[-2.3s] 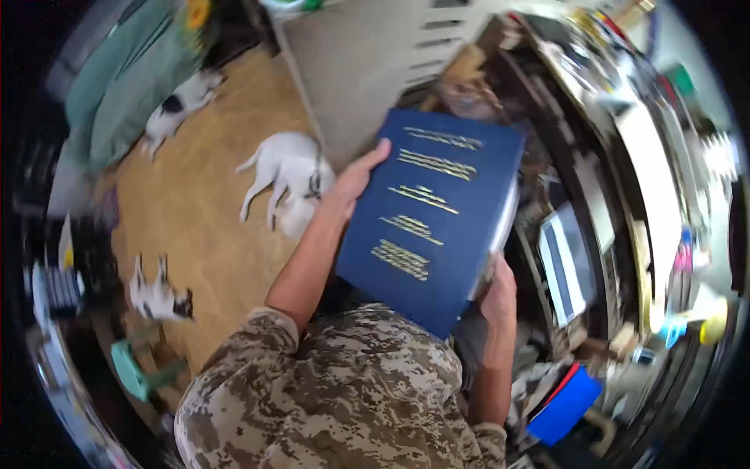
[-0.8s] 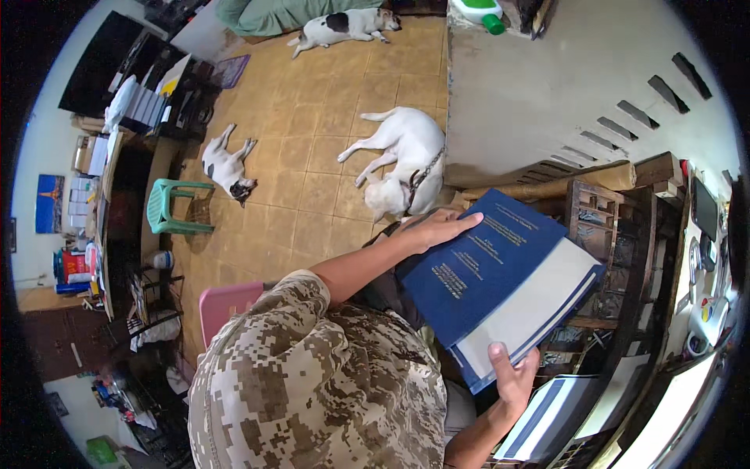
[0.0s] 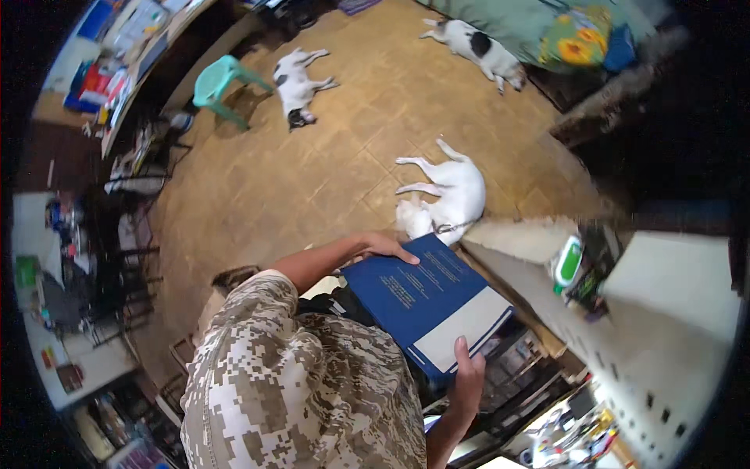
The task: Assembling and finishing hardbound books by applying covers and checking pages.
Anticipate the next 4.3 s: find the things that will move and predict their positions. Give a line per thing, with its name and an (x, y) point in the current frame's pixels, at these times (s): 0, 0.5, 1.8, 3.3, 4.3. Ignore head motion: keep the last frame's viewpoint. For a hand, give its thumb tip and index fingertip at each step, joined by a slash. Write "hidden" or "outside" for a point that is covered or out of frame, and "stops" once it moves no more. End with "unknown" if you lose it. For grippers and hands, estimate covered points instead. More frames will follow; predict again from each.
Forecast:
stack of navy book covers: (428, 305) (437, 194) (281, 159) (409, 143) (435, 158)
teal plastic stool: (223, 86) (223, 86) (223, 86) (234, 90) (284, 184)
left hand: (414, 262)/(414, 257) (383, 200)/(396, 196) (288, 176)/(292, 179) (422, 114)/(427, 131) (452, 125)/(460, 136)
right hand: (462, 344)/(459, 341) (525, 235)/(521, 224) (404, 96)/(416, 115) (242, 68)/(253, 72) (266, 155)/(278, 155)

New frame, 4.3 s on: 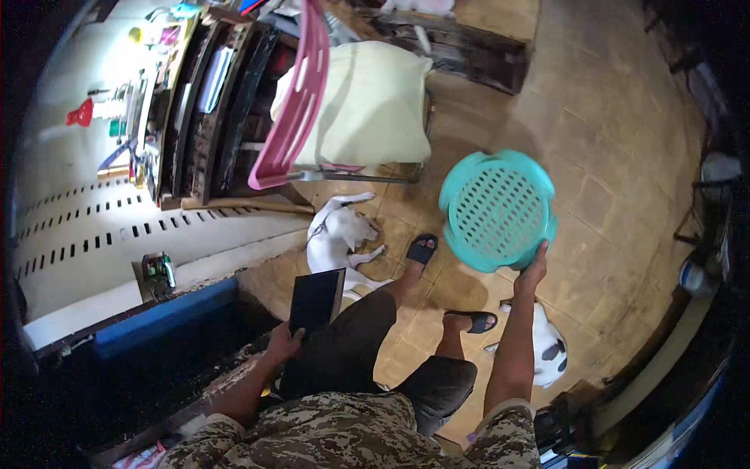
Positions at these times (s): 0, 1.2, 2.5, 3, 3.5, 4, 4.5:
stack of navy book covers: (316, 301) (513, 247) (432, 83) (443, 116) (477, 213) (533, 339) (520, 404)
teal plastic stool: (498, 211) (680, 258) stops
pink folding chair: (298, 106) (298, 106) (298, 106) (298, 106) (317, 71) (171, 45) hidden
pale yellow seat cushion: (366, 106) (366, 106) (334, 101) (327, 117) (313, 105) (264, 71) hidden
left hand: (300, 335)/(298, 326) (268, 184)/(274, 179) (284, 111)/(294, 118) (302, 119)/(294, 114) (345, 84)/(354, 112) (178, 53)/(198, 65) unknown
right hand: (541, 243)/(531, 246) (522, 289)/(540, 307) (402, 104)/(440, 135) (420, 126)/(452, 166) (466, 230)/(473, 259) (526, 348)/(517, 351) (512, 413)/(504, 410)

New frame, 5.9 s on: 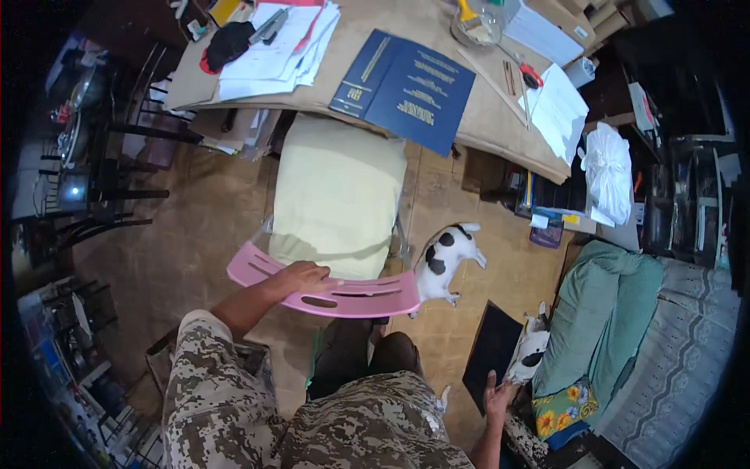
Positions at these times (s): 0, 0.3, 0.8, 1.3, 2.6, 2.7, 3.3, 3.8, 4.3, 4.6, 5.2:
stack of navy book covers: (492, 352) (530, 267) (458, 105) (480, 140) (493, 147) (496, 149) (496, 139) (495, 130) (495, 124) (496, 127) (496, 131)
pink folding chair: (328, 293) (318, 287) (307, 303) (301, 348) hidden hidden hidden hidden hidden hidden hidden
pale yellow seat cushion: (337, 199) (330, 194) (328, 204) (330, 239) (281, 256) (281, 256) hidden hidden hidden hidden hidden
left hand: (339, 287)/(319, 282) (363, 277)/(345, 282) (374, 291)/(359, 300) (363, 334)/(361, 341) (291, 219)/(293, 213) (285, 228)/(289, 224) (294, 209)/(301, 212) (301, 190)/(306, 194) (307, 172)/(310, 168) (332, 159)/(325, 147) (324, 163)/(321, 148)
right hand: (493, 374)/(493, 390) (540, 304)/(546, 299) (505, 109)/(493, 107) (521, 145)/(516, 148) (538, 150)/(533, 153) (543, 155)/(538, 157) (545, 149)/(541, 152) (545, 144)/(543, 149) (545, 140)/(541, 143) (545, 146)/(542, 149) (546, 147)/(544, 152)

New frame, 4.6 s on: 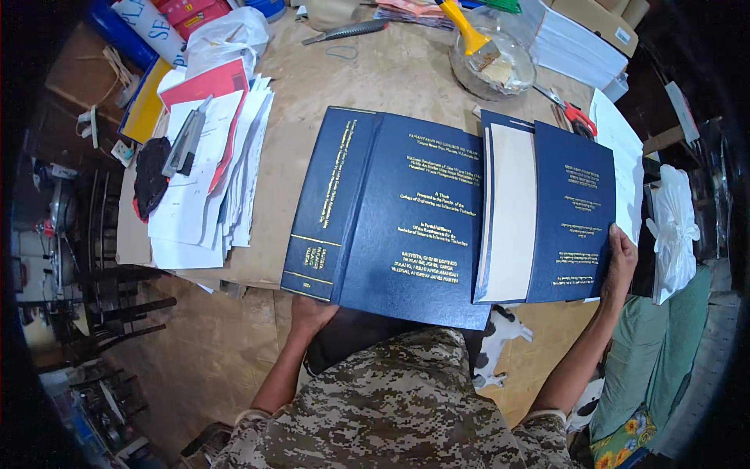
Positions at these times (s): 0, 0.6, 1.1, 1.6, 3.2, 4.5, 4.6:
stack of navy book covers: (545, 211) (546, 215) (545, 214) (552, 214) (559, 213) stops

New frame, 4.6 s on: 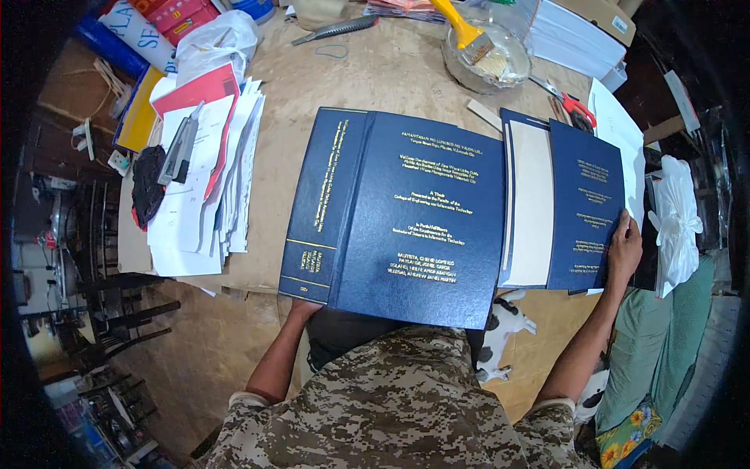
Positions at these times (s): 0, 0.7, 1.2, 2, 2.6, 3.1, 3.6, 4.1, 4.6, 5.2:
stack of navy book covers: (561, 203) (560, 201) (564, 207) (572, 231) (591, 252) (566, 379) (555, 342) (585, 290) (504, 232) (502, 237)

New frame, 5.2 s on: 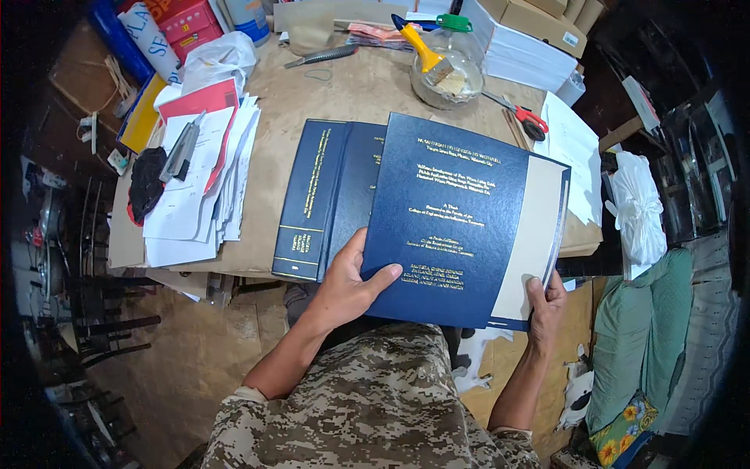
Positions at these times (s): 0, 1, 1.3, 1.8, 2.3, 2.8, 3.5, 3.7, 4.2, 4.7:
stack of navy book covers: (464, 223) (495, 248) (501, 253) (500, 254) (505, 253) (499, 256) (489, 253) (490, 255) (496, 273) (501, 246)
navy book cover with gold-lettered spine: (328, 197) (328, 197) (328, 197) (328, 197) (328, 197) (328, 197) (369, 214) (377, 214) (383, 223) (366, 241)
left hand: (395, 271)/(393, 230) (383, 229)/(384, 200) (391, 212)/(387, 183) (395, 205)/(383, 171) (388, 223)/(384, 188) (376, 226)/(368, 190) (335, 222)/(293, 167) (344, 208)/(315, 164) (377, 174)/(345, 129) (308, 235)/(265, 226)

